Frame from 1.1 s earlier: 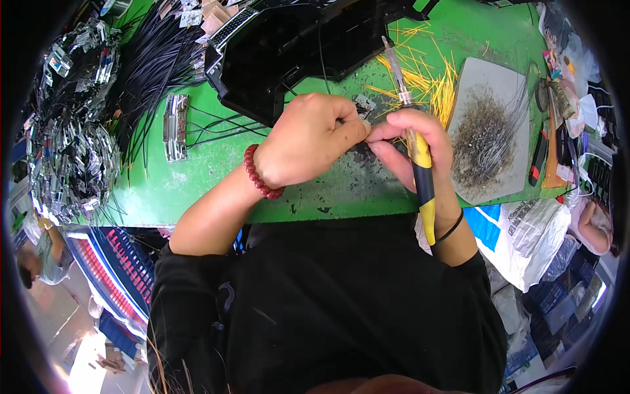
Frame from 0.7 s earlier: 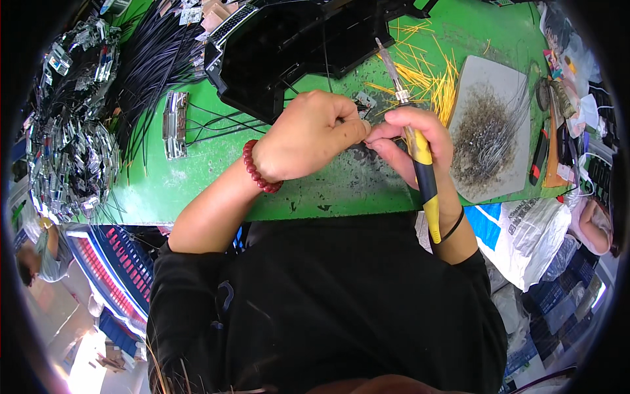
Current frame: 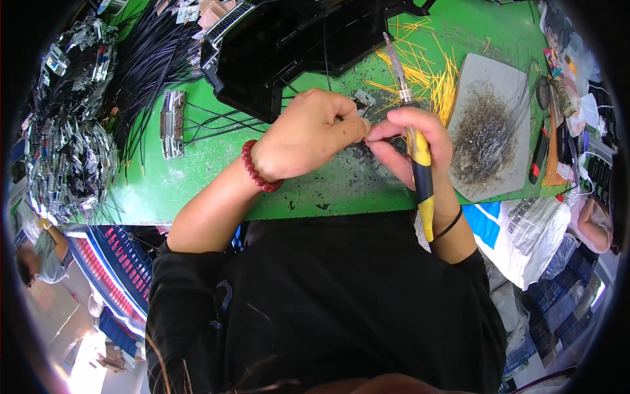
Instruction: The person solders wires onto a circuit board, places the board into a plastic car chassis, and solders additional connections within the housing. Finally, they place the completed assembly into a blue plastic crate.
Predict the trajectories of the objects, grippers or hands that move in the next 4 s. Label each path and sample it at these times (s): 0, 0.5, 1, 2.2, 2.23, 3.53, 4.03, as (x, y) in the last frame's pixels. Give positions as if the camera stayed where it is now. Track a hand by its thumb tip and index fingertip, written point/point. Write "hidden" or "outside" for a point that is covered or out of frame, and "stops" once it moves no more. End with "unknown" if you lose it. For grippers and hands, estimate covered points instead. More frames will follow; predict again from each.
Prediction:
yellow and black soldering iron: (419, 151) (421, 147) (415, 149) (434, 170) (434, 170) (434, 171) (443, 172)
thin black wire: (328, 81) (331, 83) (334, 87) (340, 77) stops
left hand: (365, 128)/(346, 140) (366, 129)/(348, 144) (363, 136)/(360, 132) (351, 109)/(347, 108) stops
right hand: (370, 147)/(383, 114) (369, 148)/(386, 109) (375, 138)/(392, 110) (406, 160)/(422, 146) (405, 160)/(421, 146) (406, 160)/(418, 147) (414, 162)/(429, 148)

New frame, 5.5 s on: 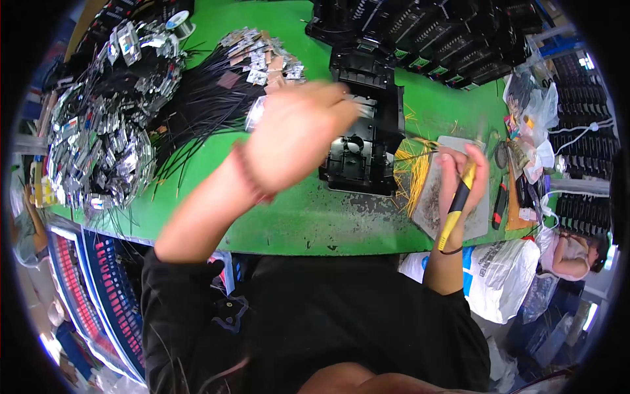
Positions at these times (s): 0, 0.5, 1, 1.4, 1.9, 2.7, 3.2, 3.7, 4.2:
yellow and black soldering iron: (465, 184) (451, 205) (472, 193) (381, 173) (327, 161) (320, 186) (323, 203) (334, 210) (349, 210)
black plastic car chassis: (362, 133) (376, 125) (349, 123) (130, 295) (145, 284) (180, 285) (202, 280) (195, 279) (199, 266)
chrome light piece with black wires: (358, 106) (356, 58) (274, 37) (137, 204) (118, 256) (149, 257) (169, 248) (163, 239) (174, 246)
small circuit board: hidden hidden hidden (160, 337) (186, 324) (218, 306) (236, 290) (237, 291) (244, 285)
left hand: (340, 123)/(346, 117) (371, 120)/(361, 107) (288, 135)/(291, 119) (111, 313)/(100, 307) (142, 302)/(139, 304) (176, 296)/(174, 295) (192, 282)/(191, 282) (189, 281)/(188, 279) (200, 273)/(196, 275)
right hand: (449, 157)/(466, 144) (439, 169)/(450, 164) (453, 158)/(461, 135) (351, 155)/(351, 122) (300, 155)/(296, 129) (290, 187)/(281, 159) (295, 205)/(284, 180) (303, 210)/(295, 180) (323, 203)/(318, 181)

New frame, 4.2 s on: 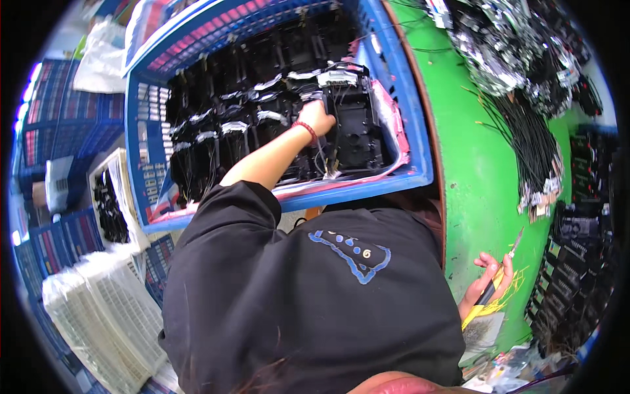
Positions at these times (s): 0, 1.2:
yellow and black soldering iron: (494, 283) (485, 310)
black plastic car chassis: (352, 123) (339, 133)
left hand: (329, 119)/(319, 113) (340, 69)/(335, 70)
right hand: (496, 264)/(506, 254) (487, 294)/(495, 290)

